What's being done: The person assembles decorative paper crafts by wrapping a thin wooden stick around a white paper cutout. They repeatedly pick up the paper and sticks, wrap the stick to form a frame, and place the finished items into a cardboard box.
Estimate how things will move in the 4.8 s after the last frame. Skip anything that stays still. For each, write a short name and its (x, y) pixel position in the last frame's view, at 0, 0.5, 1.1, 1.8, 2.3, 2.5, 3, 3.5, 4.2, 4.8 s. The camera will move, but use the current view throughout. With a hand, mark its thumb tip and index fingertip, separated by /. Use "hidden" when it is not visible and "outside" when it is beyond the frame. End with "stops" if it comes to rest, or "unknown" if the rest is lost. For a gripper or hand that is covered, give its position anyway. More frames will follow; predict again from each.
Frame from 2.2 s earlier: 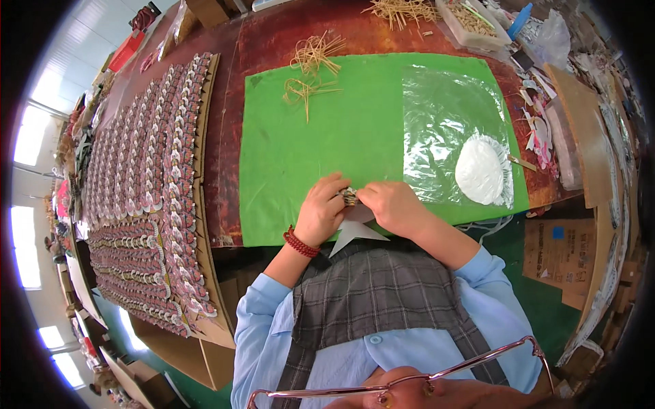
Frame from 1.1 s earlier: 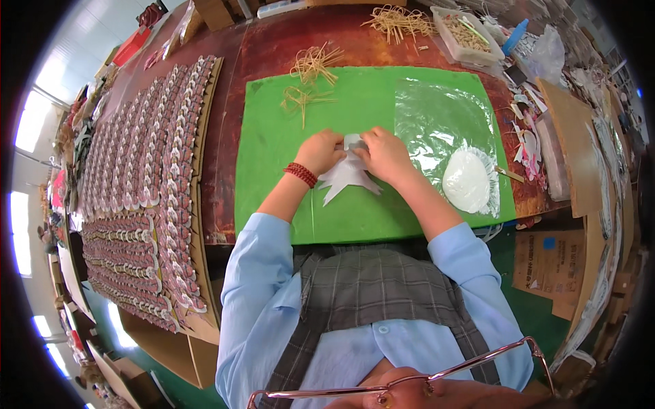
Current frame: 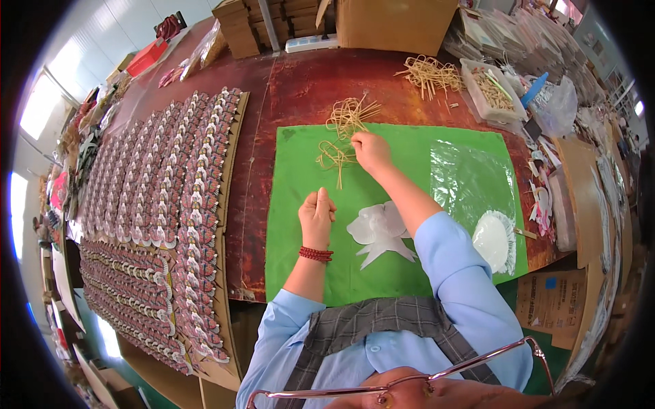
looped bamboo stick frame: (339, 153) (380, 210) (488, 255) (485, 257) (489, 258) (495, 255) (509, 246) (510, 246) (509, 234) (499, 225)
left hand: (322, 189)/(330, 203) (356, 211)/(357, 202) (335, 231)/(335, 230) (334, 227)/(332, 226) stops
right hand: (353, 142)/(354, 141) (403, 208)/(403, 202) (498, 267)/(500, 266) (492, 270)/(494, 269) (496, 272)/(498, 271) (503, 269)/(505, 268) (517, 258)/(518, 257) (519, 259)/(520, 258) (514, 245)/(515, 244) (503, 235)/(504, 234)

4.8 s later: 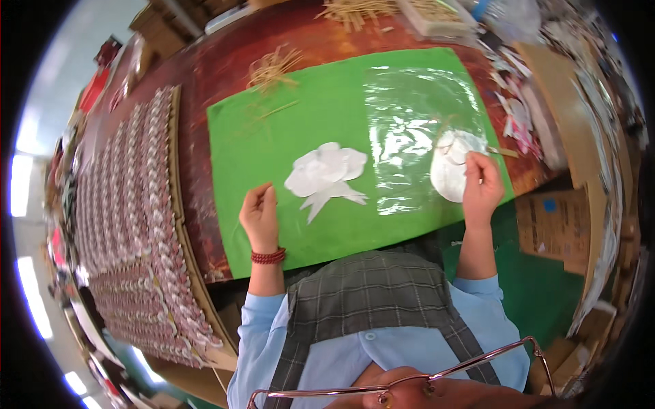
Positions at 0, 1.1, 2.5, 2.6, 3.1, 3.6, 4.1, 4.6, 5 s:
looped bamboo stick frame: (455, 146) (321, 178) (331, 199) (331, 199) (333, 199) (333, 206) (334, 206) (338, 201) (345, 177)
bird-shaped paper cutout with white back: hidden (323, 182) (331, 204) (332, 204) (334, 204) (333, 210) (334, 210) (338, 205) (345, 178)
left hand: (269, 189)/(269, 185) (302, 190)/(299, 183) (294, 199)/(324, 177) (294, 198)/(324, 177) (298, 197)/(324, 175) (300, 213)/(323, 179) (301, 211)/(323, 181) (297, 202)/(315, 174) (305, 192)/(305, 196)
right hand: (468, 158)/(469, 156) (343, 168)/(341, 164) (364, 192)/(363, 187) (364, 192)/(363, 186) (366, 189)/(366, 185) (370, 201)/(367, 197) (370, 200)/(368, 196) (373, 193)/(373, 189) (382, 192)/(376, 188)

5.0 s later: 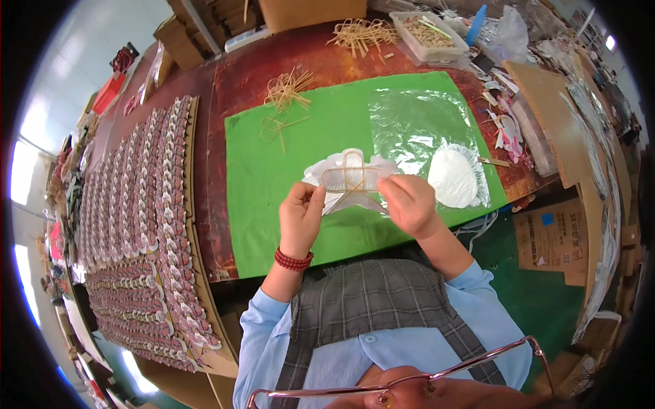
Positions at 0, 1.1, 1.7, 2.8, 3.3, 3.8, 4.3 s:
looped bamboo stick frame: (353, 178) (363, 160) (391, 171) (520, 83) hidden hidden hidden
bird-shaped paper cutout with white back: (353, 179) (361, 159) (387, 170) (519, 84) hidden hidden hidden
left hand: (316, 192)/(315, 197) (329, 163)/(328, 166) (350, 164)/(347, 165) (261, 203)/(262, 204) (270, 189)/(266, 187) (279, 189)/(273, 186) (269, 167)/(253, 160)
right hand: (385, 191)/(380, 184) (401, 193)/(402, 186) (407, 185)/(404, 183) (530, 94)/(529, 95) (407, 82)/(409, 86) (283, 119)/(289, 113) (282, 116)/(282, 112)

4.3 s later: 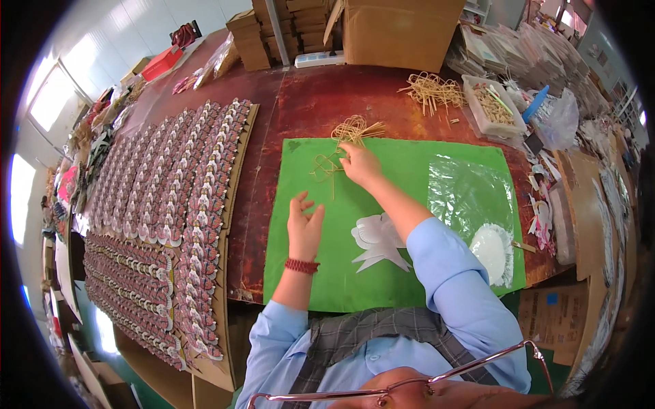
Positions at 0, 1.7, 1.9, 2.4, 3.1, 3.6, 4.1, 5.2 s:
looped bamboo stick frame: (331, 167) (489, 274) (488, 272) (488, 271) (504, 269) (508, 270) (513, 253) (445, 248)
left hand: (320, 205)/(304, 192) (356, 261)/(356, 252) (348, 254)/(346, 249) (348, 253)/(346, 250) (350, 254)/(346, 250) (350, 254)/(347, 251) (350, 254)/(347, 250) (350, 245)/(348, 234)
right hand: (342, 155)/(342, 151) (491, 286)/(493, 285) (491, 284)/(493, 282) (491, 283)/(492, 282) (512, 282)/(513, 281) (513, 282)/(515, 281) (517, 266)/(517, 265) (458, 244)/(459, 241)

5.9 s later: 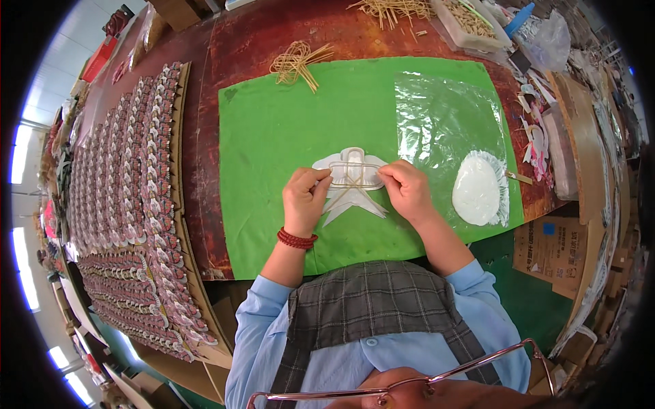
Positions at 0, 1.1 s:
looped bamboo stick frame: (353, 175) (353, 209)
bird-shaped paper cutout with white back: (353, 180) (354, 215)
left hand: (328, 179)/(327, 174) (315, 204)/(342, 182)
right hand: (382, 175)/(382, 172) (391, 206)/(392, 205)

